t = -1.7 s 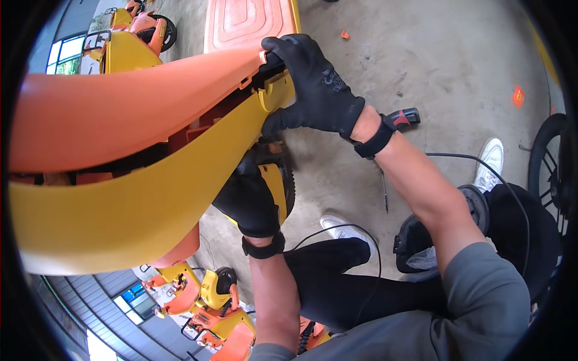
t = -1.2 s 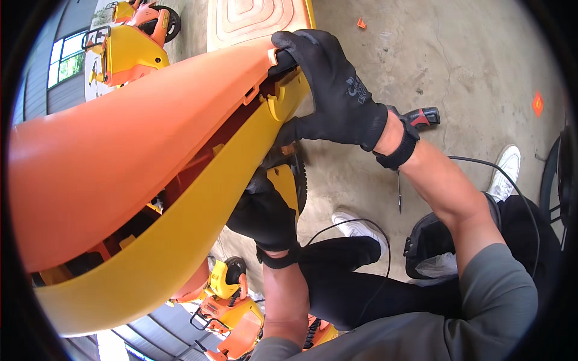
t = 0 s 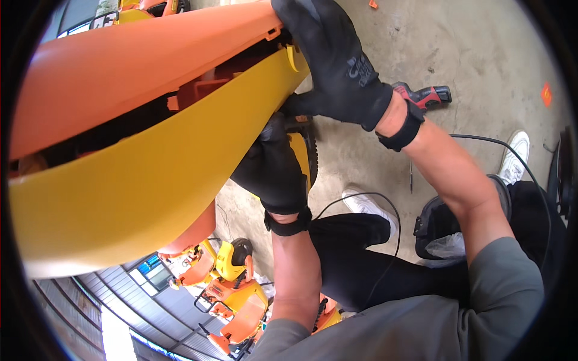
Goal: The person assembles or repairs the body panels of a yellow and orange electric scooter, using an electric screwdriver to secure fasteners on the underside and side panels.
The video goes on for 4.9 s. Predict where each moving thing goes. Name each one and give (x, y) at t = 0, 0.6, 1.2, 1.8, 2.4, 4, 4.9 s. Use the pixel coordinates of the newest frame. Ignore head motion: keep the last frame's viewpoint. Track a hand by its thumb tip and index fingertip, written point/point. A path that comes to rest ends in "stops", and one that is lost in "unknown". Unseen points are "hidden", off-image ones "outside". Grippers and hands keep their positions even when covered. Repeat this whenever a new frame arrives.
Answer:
yellow scooter front body panel: (149, 185) (161, 189) (159, 185) (152, 191) (148, 182) (157, 176) hidden
left hand: (267, 115)/(261, 110) (261, 117)/(255, 111) (258, 113)/(267, 114) (277, 102)/(278, 105) (278, 94)/(287, 102) (288, 91)/(284, 83) (321, 55)/(303, 50)
right hand: (279, 104)/outside (284, 103)/(288, 2) (292, 87)/outside (295, 71)/outside (306, 64)/outside (302, 62)/outside (298, 68)/(256, 7)

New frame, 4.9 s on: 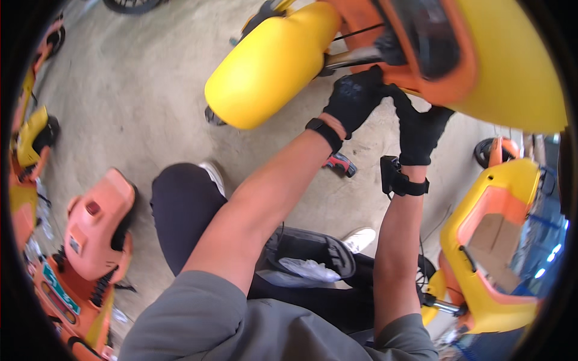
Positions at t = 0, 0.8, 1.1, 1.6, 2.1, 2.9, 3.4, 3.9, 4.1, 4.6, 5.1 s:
red and grey electric screwdriver: (340, 164) (340, 164) (340, 164) (340, 164) (340, 164) (340, 164) (340, 164) (340, 164) (340, 164) (340, 164) (358, 171)
yellow scooter front body panel: (515, 68) (555, 135) hidden hidden hidden (468, 121) hidden hidden hidden (536, 128) (544, 136)
left hand: (382, 92)/(381, 78) (397, 98)/(388, 87) (401, 98)/(396, 81) (404, 101)/(399, 79) (400, 101)/(397, 80) (406, 106)/(402, 90) (401, 98)/(398, 80) (404, 101)/(399, 78) (403, 98)/(400, 72) (408, 98)/(398, 68) (407, 100)/(399, 77)
right hand: (393, 88)/(441, 75) (405, 88)/(440, 78) (404, 92)/(439, 80) (421, 80)/(438, 77) (432, 90)/(440, 107) (450, 84)/(449, 94) (406, 84)/(422, 79) (410, 86)/(422, 81) (409, 83)/(423, 79) (374, 160)/(376, 162) (333, 167)/(340, 151)

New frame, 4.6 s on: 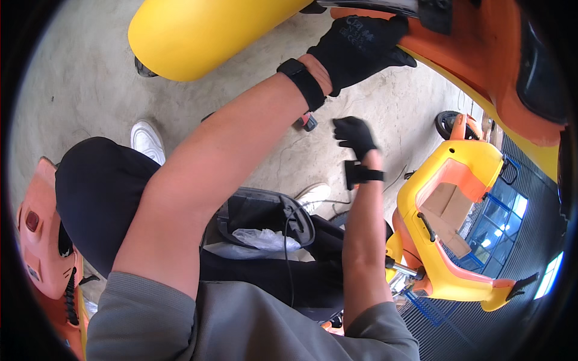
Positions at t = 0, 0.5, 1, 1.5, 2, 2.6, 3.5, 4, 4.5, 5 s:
red and grey electric screwdriver: (308, 121) (327, 132) (357, 151) (359, 123) (359, 106) (368, 105) (342, 142) (379, 106) (330, 123) (279, 99)
yellow scooter front body panel: (539, 158) (545, 168) (551, 144) hidden (561, 166) (553, 170) (554, 169) (551, 166) hidden (467, 107)
left hand: (406, 64)/(401, 28) (404, 65)/(400, 37) (403, 65)/(392, 39) (402, 60)/(401, 41) (397, 55)/(405, 35) (397, 60)/(402, 34) (392, 58)/(393, 33) (389, 56)/(392, 30) (389, 60)/(368, 31) (390, 59)/(398, 82)
right hand: (339, 118)/(339, 119) (288, 118)/(297, 101) (363, 169)/(380, 143) (375, 141)/(402, 113) (361, 137)/(387, 115) (372, 130)/(396, 110) (370, 146)/(386, 122) (382, 127)/(401, 110) (328, 129)/(336, 113) (292, 116)/(300, 106)

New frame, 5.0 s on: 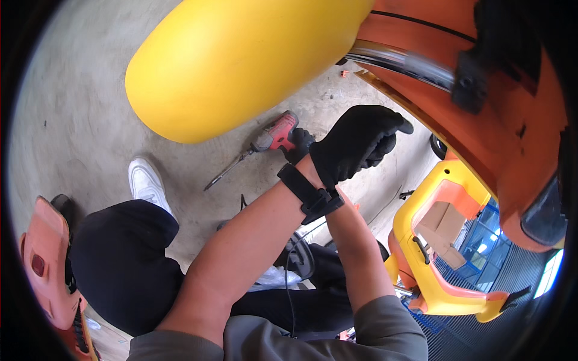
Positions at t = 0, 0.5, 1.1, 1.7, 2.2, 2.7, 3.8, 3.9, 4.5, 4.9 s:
yellow scooter front body panel: (470, 167) (501, 191) hidden (555, 227) hidden hidden hidden hidden hidden hidden
left hand: (400, 115)/(405, 137) (397, 85)/(399, 128) (437, 109)/(422, 147) (437, 116)/(449, 132) (427, 103)/(434, 131) (423, 100)/(428, 147) (426, 111)/(422, 144) (428, 114)/(422, 143) (422, 103)/(420, 143) (422, 117)/(418, 144)
right hand: (291, 148)/(298, 137) (309, 149)/(317, 136) (507, 191)/(508, 160) (485, 172)/(490, 153) (478, 155)/(494, 141) (477, 157)/(489, 143) (455, 145)/(469, 140) (455, 144)/(469, 140) (461, 150)/(464, 140) (448, 153)/(451, 144)

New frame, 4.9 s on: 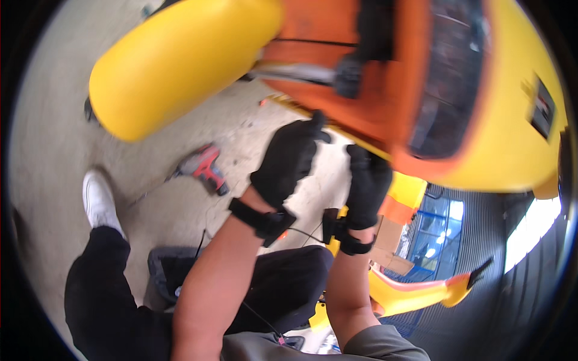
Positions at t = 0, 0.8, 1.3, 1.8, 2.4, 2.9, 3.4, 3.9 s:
yellow scooter front body panel: (519, 126) (498, 99) (502, 96) (494, 90) (482, 73) (497, 73) (497, 20) (515, 101)
left hand: (322, 117)/(323, 143) (426, 77)/(375, 91) (421, 82)/(378, 99) (414, 63)/(391, 90) (346, 17)/(328, 56) outside/(367, 5) outside (387, 13)/outside
right hand: (355, 149)/(358, 141) (451, 135)/(452, 124) (461, 143)/(457, 130) (444, 143)/(439, 125) (427, 139)/(435, 116) (427, 144)/(426, 132) (401, 140)/(399, 126) (431, 138)/(420, 85)

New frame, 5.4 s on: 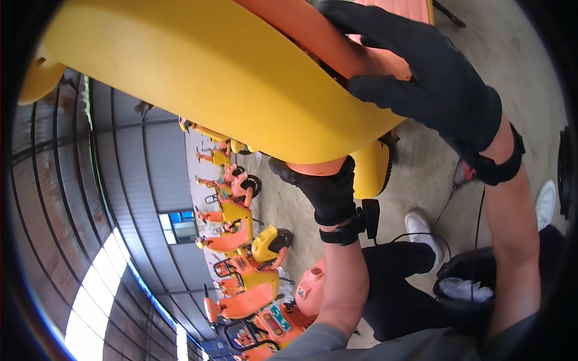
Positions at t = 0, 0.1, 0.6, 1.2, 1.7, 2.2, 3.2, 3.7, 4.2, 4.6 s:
yellow scooter front body panel: (226, 86) (223, 76) (238, 76) (243, 76) (242, 78) (236, 73) (219, 69) (238, 71) (241, 71) (221, 70)
left hand: (343, 154)/(278, 150) (343, 152)/(279, 146) (287, 151)/(297, 119) (279, 151)/(293, 128) (243, 166)/(253, 167) (268, 123)/(260, 144) (293, 122)/(268, 142) (298, 123)/(272, 142) (290, 125)/(271, 144) (293, 128)/(268, 154)
right hand: (357, 81)/(325, 17) (357, 77)/(324, 11) (357, 77)/(328, 15) (352, 72)/(352, 39) (362, 50)/(351, 27) (355, 90)/(335, 36) (358, 81)/(329, 22) (431, 64)/(425, 44) (433, 45)/(429, 61) (404, 42)/(414, 59)

